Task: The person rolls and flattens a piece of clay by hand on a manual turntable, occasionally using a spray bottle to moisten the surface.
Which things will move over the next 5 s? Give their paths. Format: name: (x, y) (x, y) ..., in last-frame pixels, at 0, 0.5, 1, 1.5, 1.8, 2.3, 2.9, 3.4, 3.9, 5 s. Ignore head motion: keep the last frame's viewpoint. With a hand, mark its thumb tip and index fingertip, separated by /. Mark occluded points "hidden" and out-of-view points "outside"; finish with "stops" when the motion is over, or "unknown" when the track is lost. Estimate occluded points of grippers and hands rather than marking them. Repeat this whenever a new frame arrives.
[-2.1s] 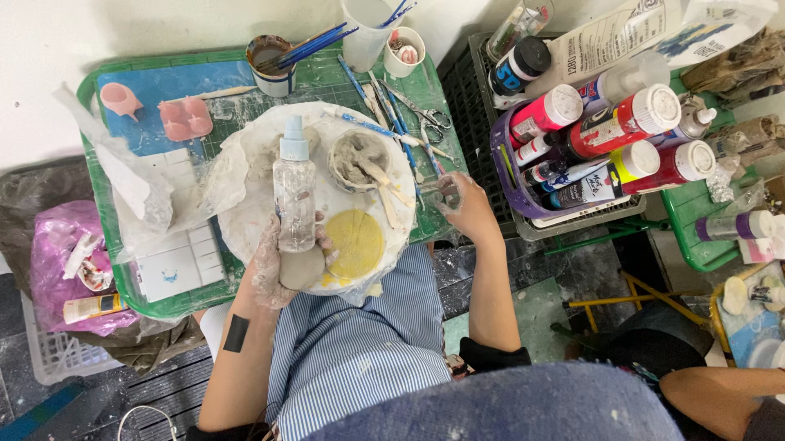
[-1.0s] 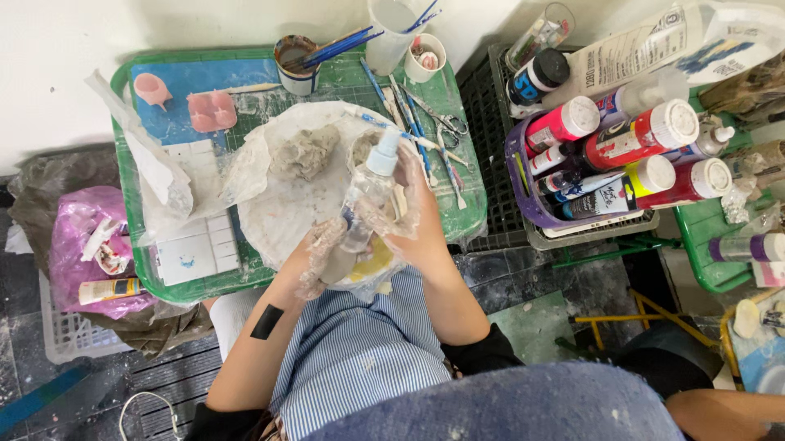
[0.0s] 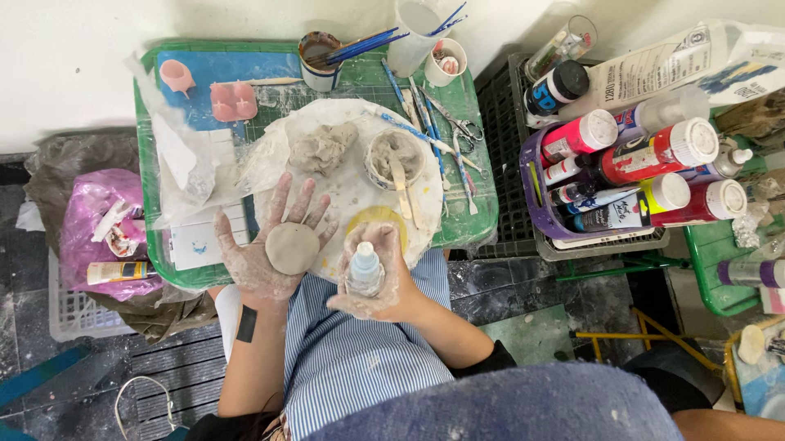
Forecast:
clear spray bottle with light blue top: (364, 272) (359, 261) (352, 255) (363, 255) (334, 253) (371, 238) (363, 253) (362, 256) (521, 164) (386, 69)
round gray clay disc: (292, 249) (295, 250) (302, 252) (304, 250) (309, 250) (327, 247) (306, 244) (307, 246) (298, 244) (321, 231)
left hand: (214, 214)/(288, 173) (217, 217)/(292, 178) (227, 220)/(301, 182) (236, 219)/(301, 190) (231, 228)/(301, 195) (300, 222)/(346, 219) (255, 210)/(320, 182) (259, 211)/(321, 184) (271, 212)/(306, 204) (297, 208)/(321, 173)
right hand: (334, 303)/(363, 241) (336, 284)/(356, 242) (353, 279)/(326, 242) (367, 285)/(337, 238) (332, 281)/(317, 244) (349, 260)/(345, 208) (358, 269)/(329, 249) (359, 268)/(337, 247) (481, 177)/(565, 125) (379, 302)/(368, 278)

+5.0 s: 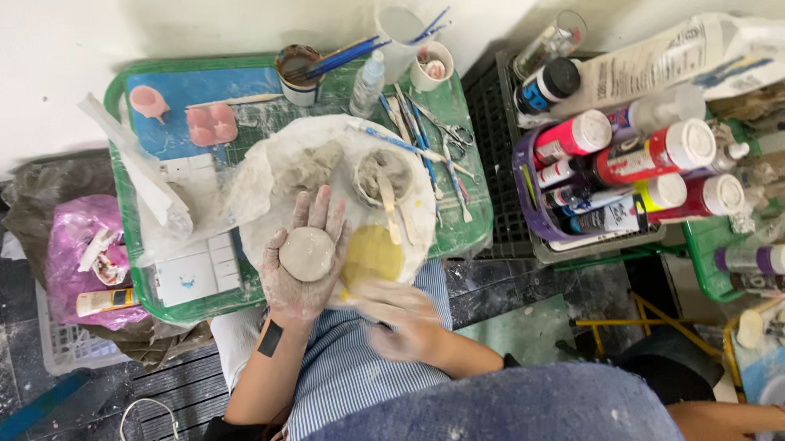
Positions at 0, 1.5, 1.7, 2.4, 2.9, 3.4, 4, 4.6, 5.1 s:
round gray clay disc: (307, 254) (315, 246) (319, 252) (329, 244) (345, 260) (342, 268) (345, 263) (347, 261) (352, 253)
left hand: (281, 233)/(304, 194) (316, 251)/(317, 231) (331, 258)/(323, 230) (316, 251)/(324, 224) (333, 260)/(318, 231) (350, 287)/(351, 254) (361, 291)/(340, 238) (322, 286)/(319, 255) (357, 294)/(327, 246)
right hand: (369, 321)/(357, 299) (348, 262)/(349, 226) (339, 277)/(340, 231) (345, 274)/(354, 228) (372, 244)/(355, 228) (372, 224)/(300, 214) (380, 212)/(311, 209) (391, 214)/(328, 194) (397, 207)/(338, 182)

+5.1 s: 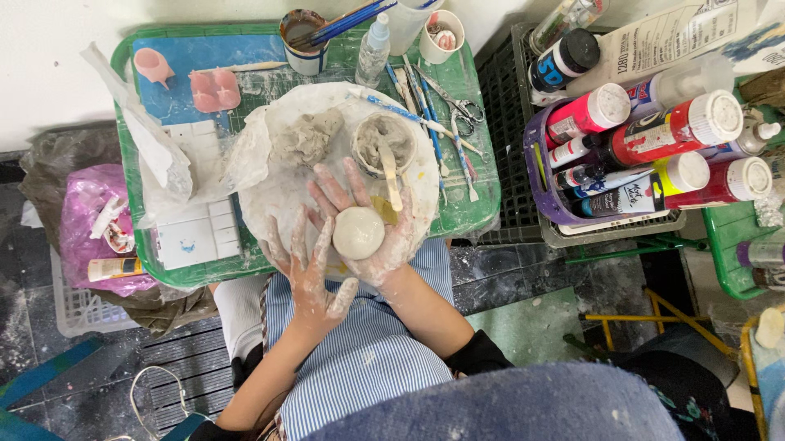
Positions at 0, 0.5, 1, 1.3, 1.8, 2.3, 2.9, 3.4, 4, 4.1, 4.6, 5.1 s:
round gray clay disc: (358, 233) (353, 235) (356, 235) (357, 235) (368, 230) (364, 235) (339, 246) (349, 244) (351, 244) (347, 247) (360, 240) (309, 260)
left hand: (362, 275)/(332, 224) (367, 269)/(337, 214) (373, 275)/(339, 212) (392, 309)/(363, 238) (377, 303)/(358, 231) (358, 317)/(352, 240) (362, 320)/(346, 247) (357, 317)/(349, 259) (346, 301)/(339, 244) (346, 298)/(339, 235) (292, 311)/(309, 257) (259, 235)/(308, 184)
right hand: (407, 185)/(345, 158) (401, 197)/(345, 162) (406, 192)/(346, 161) (404, 191)/(344, 160) (426, 188)/(362, 155) (421, 190)/(356, 157) (387, 196)/(320, 174) (400, 198)/(337, 172) (400, 198)/(336, 174) (393, 199)/(329, 178) (403, 193)/(345, 169) (312, 307)/(321, 216)

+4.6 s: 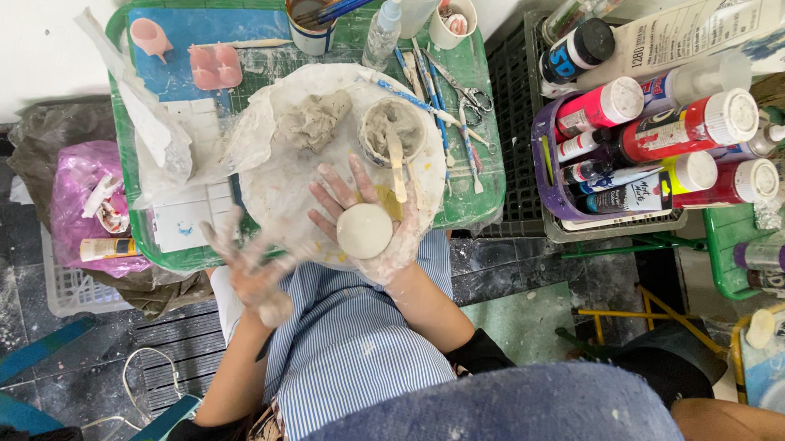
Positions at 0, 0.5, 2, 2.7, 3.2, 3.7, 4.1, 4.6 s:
round gray clay disc: (364, 230) (313, 249) (299, 254) (315, 257) (310, 255) (294, 251) (285, 247) (292, 251)
left hand: (295, 300)/(313, 245) (263, 221)/(314, 171) (233, 210)/(312, 165) (266, 200)/(346, 183) (260, 201)/(337, 180) (228, 199)/(317, 165) (230, 204)/(281, 155) (228, 212)/(286, 155)
right hand: (410, 184)/(352, 157) (315, 297)/(328, 204) (320, 289)/(319, 227) (316, 294)/(300, 249) (320, 286)/(307, 241) (319, 310)/(300, 268) (321, 297)/(312, 241) (308, 278)/(321, 221)

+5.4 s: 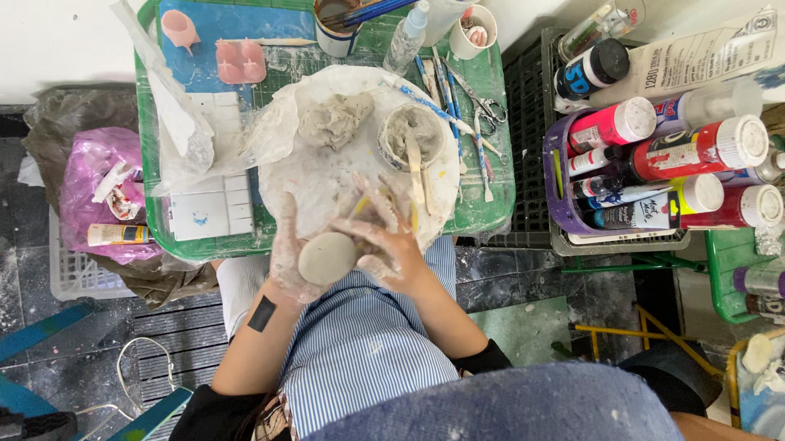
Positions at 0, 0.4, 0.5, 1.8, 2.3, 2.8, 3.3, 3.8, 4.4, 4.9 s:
round gray clay disc: (328, 258) (338, 258) (337, 257) (335, 255) (335, 253) (346, 257) (356, 231) (344, 225) (354, 197) (354, 197)
round yellow sponge: (390, 214) (390, 214) (390, 214) (390, 214) (390, 214) (390, 214) (390, 214) (390, 214) (396, 209) (415, 217)
left hand: (280, 195)/(359, 194) (293, 190)/(376, 204) (283, 197)/(369, 199) (288, 189)/(374, 199) (281, 189)/(369, 189) (247, 197)/(321, 162) (380, 251)/(350, 195) (356, 246)/(331, 202) (347, 228)/(319, 167) (346, 227)/(314, 179)
right hand: (357, 261)/(340, 223) (328, 283)/(324, 242) (324, 295)/(321, 252) (321, 291)/(320, 238) (337, 287)/(346, 225) (347, 266)/(355, 239) (378, 223)/(370, 213) (371, 223)/(365, 202) (386, 240)/(389, 201) (421, 223)/(444, 200)

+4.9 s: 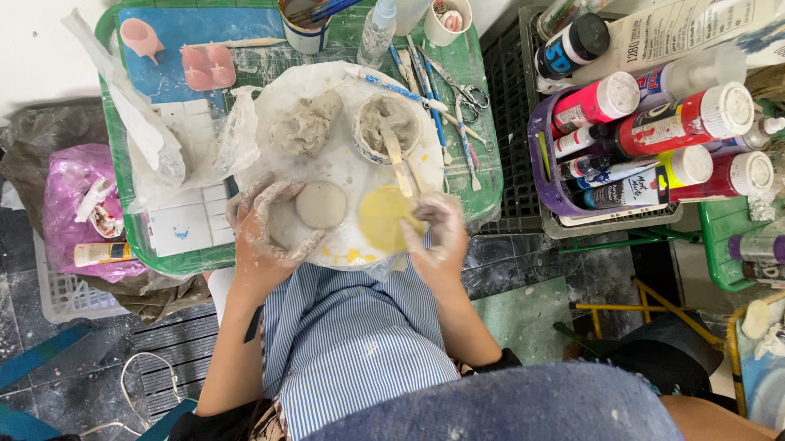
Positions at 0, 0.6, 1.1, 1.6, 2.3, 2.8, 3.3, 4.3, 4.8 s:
round gray clay disc: (321, 205) (321, 205) (321, 205) (321, 205) (321, 205) (321, 205) (361, 205) (357, 213) (357, 213)
round yellow sponge: (390, 218) (414, 194) (418, 133) stops
left hand: (325, 233)/(286, 186) (338, 233)/(294, 171) (326, 249)/(266, 193) (324, 263)/(288, 213) (348, 249)/(327, 215) (336, 244)/(326, 210) (342, 245)/(316, 211) (333, 257)/(316, 205) (332, 256)/(317, 205)
right hand: (402, 221)/(423, 197) (414, 212)/(439, 191) (323, 243)/(337, 180) (355, 269)/(364, 214) (372, 250)/(399, 201) (388, 273)/(390, 231) (356, 229)/(364, 175) (368, 272)/(387, 216) (357, 264)/(396, 204)

